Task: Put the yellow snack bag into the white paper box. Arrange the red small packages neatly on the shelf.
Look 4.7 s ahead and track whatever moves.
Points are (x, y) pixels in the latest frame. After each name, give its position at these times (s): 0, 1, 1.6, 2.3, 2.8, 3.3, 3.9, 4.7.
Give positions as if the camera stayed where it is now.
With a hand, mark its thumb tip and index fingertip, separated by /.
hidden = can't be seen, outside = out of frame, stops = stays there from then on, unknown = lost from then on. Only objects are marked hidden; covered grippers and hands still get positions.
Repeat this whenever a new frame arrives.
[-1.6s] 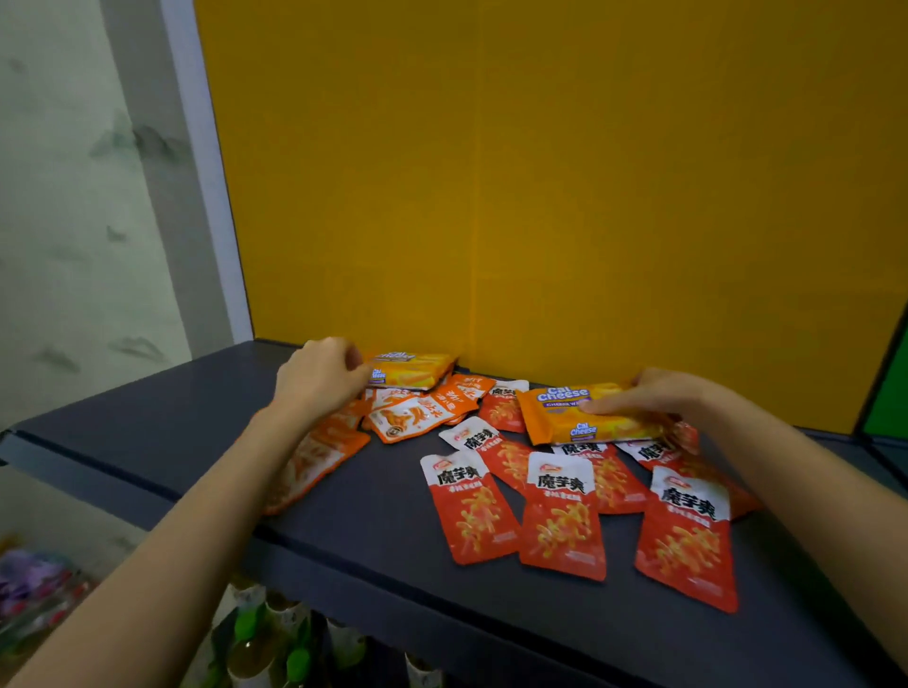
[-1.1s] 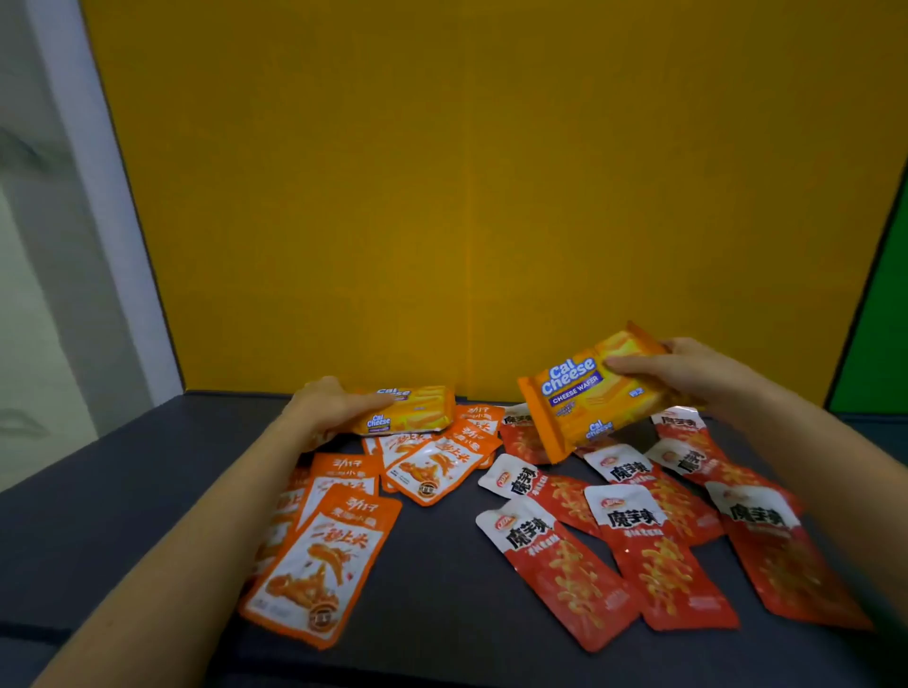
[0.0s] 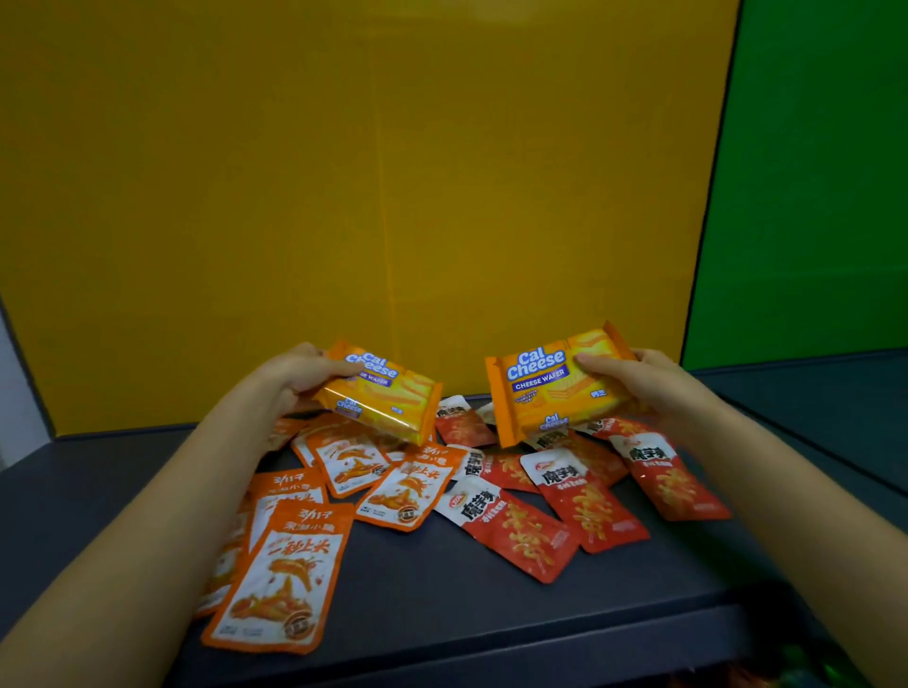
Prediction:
yellow Cal Cheese wafer bag: (562, 383) outside outside outside outside outside outside hidden
yellow Cal Cheese wafer bag: (377, 393) outside outside outside outside outside outside hidden
left hand: (362, 369)/(345, 372) outside outside outside outside outside outside (904, 648)/(860, 670)
right hand: (572, 357)/(583, 359) outside outside outside outside outside outside (872, 500)/(816, 482)

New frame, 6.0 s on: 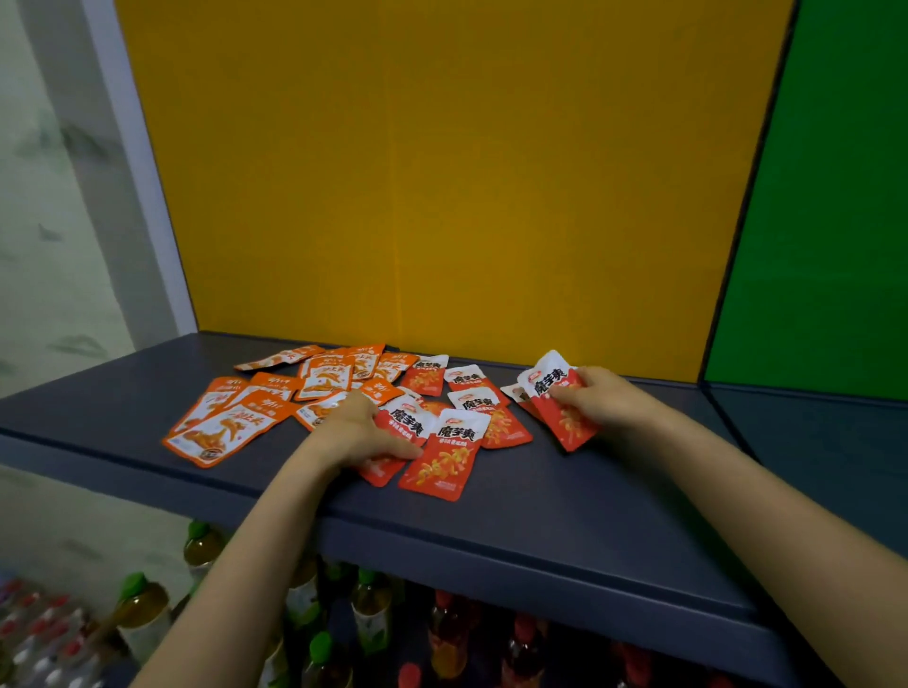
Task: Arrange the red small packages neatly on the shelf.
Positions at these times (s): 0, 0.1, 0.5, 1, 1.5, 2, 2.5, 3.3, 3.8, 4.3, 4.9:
red konjac snack packet: (558, 400) (551, 400) (539, 410) (551, 413) (597, 388) (577, 384) (562, 381) (614, 403) (808, 412) (898, 419) (787, 419)
red konjac snack packet: (521, 397) (521, 397) (521, 397) (560, 398) (605, 398) (583, 393) (563, 392) (575, 394) (736, 407) (725, 385) (726, 377)
red konjac snack packet: (555, 382) (555, 382) (555, 382) (555, 382) (555, 382) (555, 382) (541, 387) (562, 397) (745, 412) (714, 385) (718, 369)
red konjac snack packet: (394, 437) (396, 437) (446, 430) (456, 434) (470, 388) (491, 400) (495, 373) (535, 387) (711, 400) (694, 386) (697, 371)
red konjac snack packet: (445, 452) (445, 452) (449, 468) (449, 465) (474, 416) (492, 421) (496, 399) (542, 410) (735, 429) (703, 400) (699, 387)
red konjac snack packet: (491, 418) (491, 418) (491, 418) (491, 418) (491, 418) (491, 418) (500, 418) (560, 438) (779, 451) (747, 415) (734, 400)
left hand: (422, 450)/(386, 422) (419, 444)/(383, 404) (461, 436)/(432, 428) (479, 457)/(437, 398) (506, 391)/(465, 380) (518, 412)/(461, 376) (511, 397)/(471, 350) (556, 389)/(575, 384) (783, 388)/(783, 392) (752, 369)/(721, 371) (741, 355)/(730, 362)
right hand: (550, 390)/(558, 400) (544, 387)/(546, 397) (524, 399)/(559, 384) (527, 408)/(545, 405) (584, 377)/(592, 383) (561, 369)/(585, 377) (543, 372)/(590, 368) (603, 380)/(627, 378) (801, 385)/(791, 396) (894, 406)/(900, 414) (809, 395)/(833, 393)

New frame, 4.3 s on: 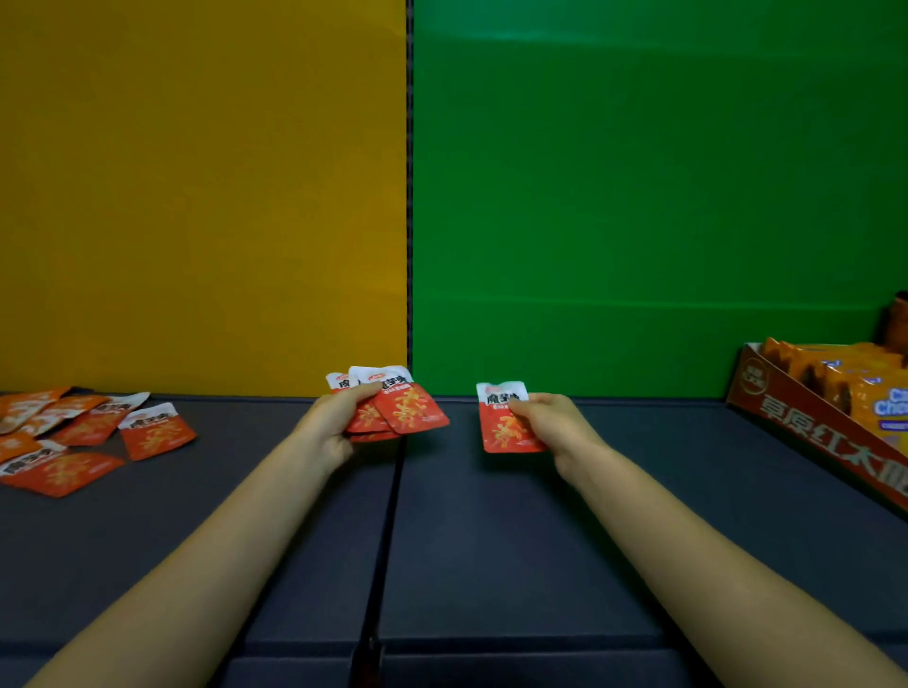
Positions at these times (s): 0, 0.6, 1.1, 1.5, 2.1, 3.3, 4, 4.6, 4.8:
red konjac snack packet: (508, 417) (463, 425) (465, 422) stops
red konjac snack packet: (400, 400) (406, 391) (438, 406) (526, 385) (515, 423) stops
red konjac snack packet: (372, 403) (383, 375) (400, 389) (383, 384) (404, 397) (583, 399) (561, 424) (573, 420) (573, 420)
red konjac snack packet: (355, 406) (367, 386) (387, 396) (402, 387) (421, 399) (438, 392) (452, 409) (470, 410) (481, 397)
red konjac snack packet: (363, 418) (369, 403) (392, 416) (377, 411) (391, 420) (451, 384) (469, 401) (471, 392) (458, 397)
red konjac snack packet: (369, 431) (369, 409) (389, 423) (380, 421) (393, 432) (444, 426) (440, 445) (453, 448) (455, 439)
left hand: (391, 386)/(383, 389) (400, 373)/(393, 380) (425, 382)/(419, 383) (400, 371)/(404, 377) (422, 384)/(420, 390) (429, 383)/(433, 392) (445, 401)/(438, 413) (439, 378)/(461, 399) (455, 366)/(479, 385)
right hand: (508, 406)/(503, 413) (472, 402)/(496, 397) (445, 378)/(462, 412) (529, 363)/(538, 384) (523, 396)/(537, 421) (582, 389)/(587, 401) (549, 378)/(554, 404) (483, 416)/(482, 424) (490, 412)/(488, 411)

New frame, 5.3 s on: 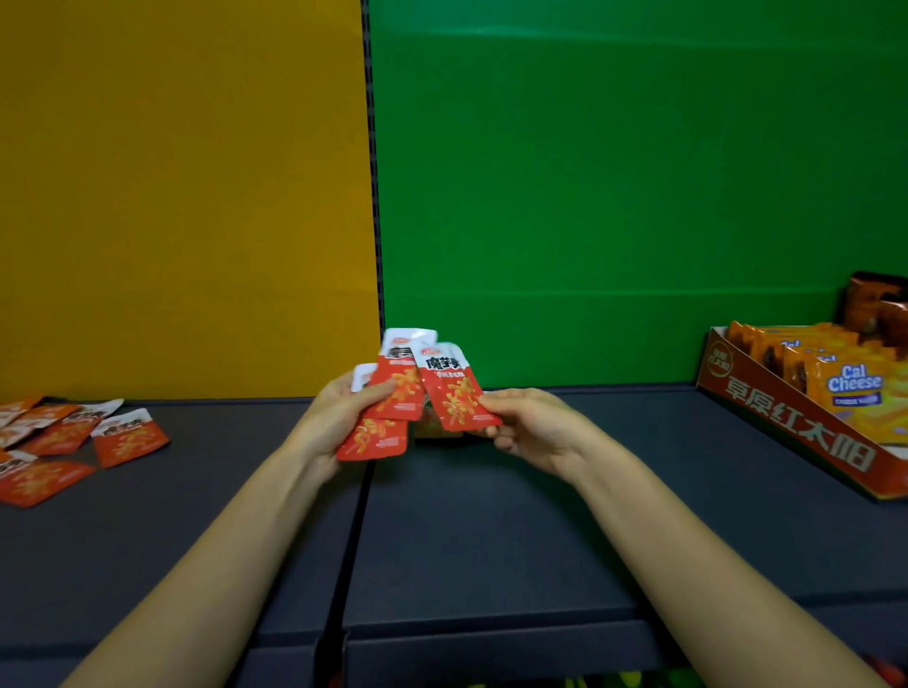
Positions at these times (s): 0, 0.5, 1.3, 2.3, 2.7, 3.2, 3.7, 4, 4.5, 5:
red konjac snack packet: (455, 387) (452, 473) (438, 483) stops
red konjac snack packet: (400, 374) (356, 384) (463, 418) (563, 472) (562, 473) (558, 465) stops
red konjac snack packet: (372, 426) (343, 428) (423, 466) (498, 471) (506, 476) stops
red konjac snack packet: (36, 478) (36, 478) (36, 478) (36, 478) (36, 478) (36, 478) (36, 478) (36, 478) (54, 478) (71, 468)
left hand: (399, 380)/(400, 372) (360, 388)/(351, 386) (459, 423)/(449, 403) (497, 426)/(473, 410) (495, 428)/(470, 414) (358, 428)/(347, 421) outside outside outside (51, 461)/(16, 440)
right hand: (473, 401)/(471, 405) (475, 462)/(493, 485) (470, 392)/(480, 431) (565, 449)/(593, 472) (564, 449)/(591, 469) (443, 431)/(437, 428) (149, 483)/(158, 474) (54, 484)/(76, 478) (103, 436)/(141, 432) (93, 442)/(137, 430)

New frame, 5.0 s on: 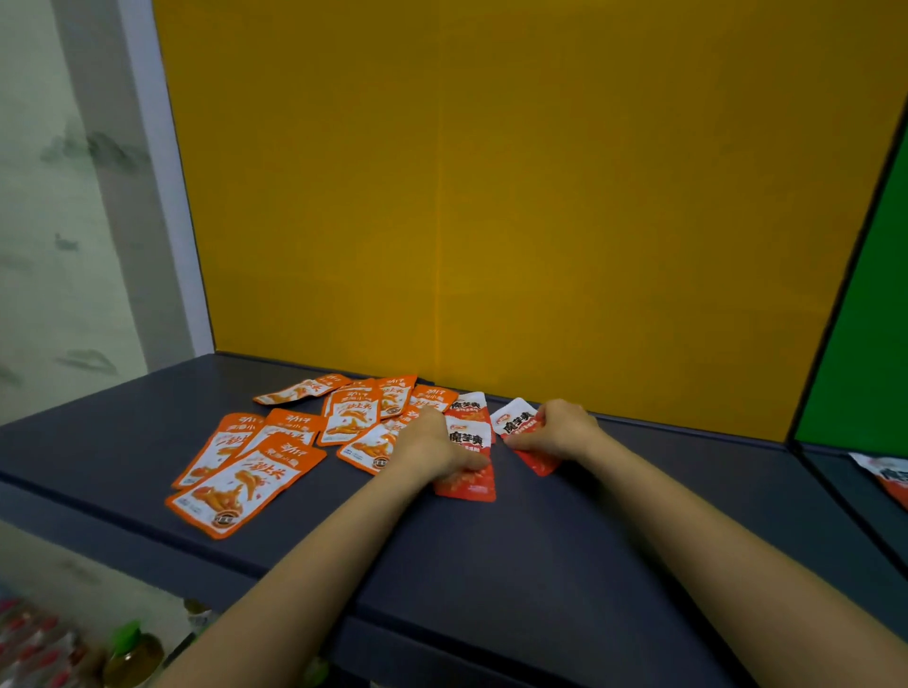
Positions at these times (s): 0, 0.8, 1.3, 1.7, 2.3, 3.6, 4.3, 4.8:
red konjac snack packet: (526, 436) (554, 440) (571, 441) (617, 441) outside outside stops
red konjac snack packet: (467, 457) (504, 426) (520, 438) (524, 433) (788, 505) outside outside outside
red konjac snack packet: (470, 407) (478, 433) (484, 450) (496, 450) (814, 568) outside outside outside
left hand: (487, 454)/(441, 423) (490, 403)/(461, 392) (529, 427)/(482, 404) (533, 434)/(525, 420) (812, 497)/(803, 485) outside outside outside
right hand: (501, 438)/(534, 434) (529, 432)/(560, 421) (546, 431)/(580, 425) (602, 423)/(616, 421) outside outside outside outside

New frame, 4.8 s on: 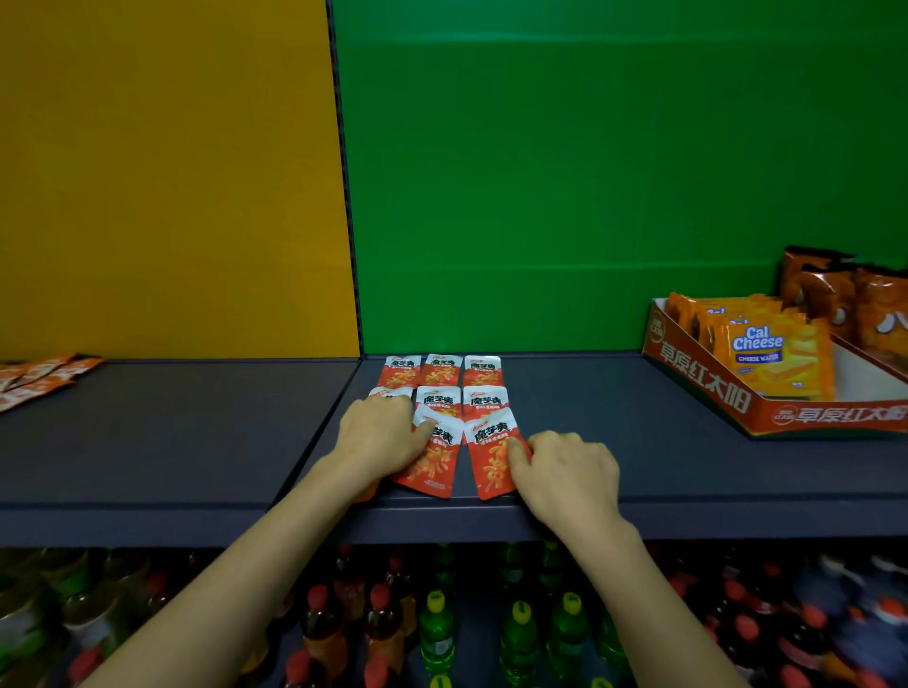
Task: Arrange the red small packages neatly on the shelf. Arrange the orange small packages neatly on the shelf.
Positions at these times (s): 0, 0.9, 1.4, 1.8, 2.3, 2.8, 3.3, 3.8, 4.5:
red konjac snack packet: (497, 452) (472, 462) hidden hidden hidden hidden hidden hidden hidden
orange snack packet: outside outside outside outside (4, 403) (48, 394) outside outside outside
orange snack packet: outside outside outside outside outside outside outside outside (20, 383)
left hand: (435, 408)/(405, 418) (132, 428)/(119, 431) outside outside outside outside outside outside outside
right hand: (513, 423)/(531, 450) (223, 417)/(230, 409) outside outside outside/(59, 373) (7, 395)/(83, 372) outside outside outside

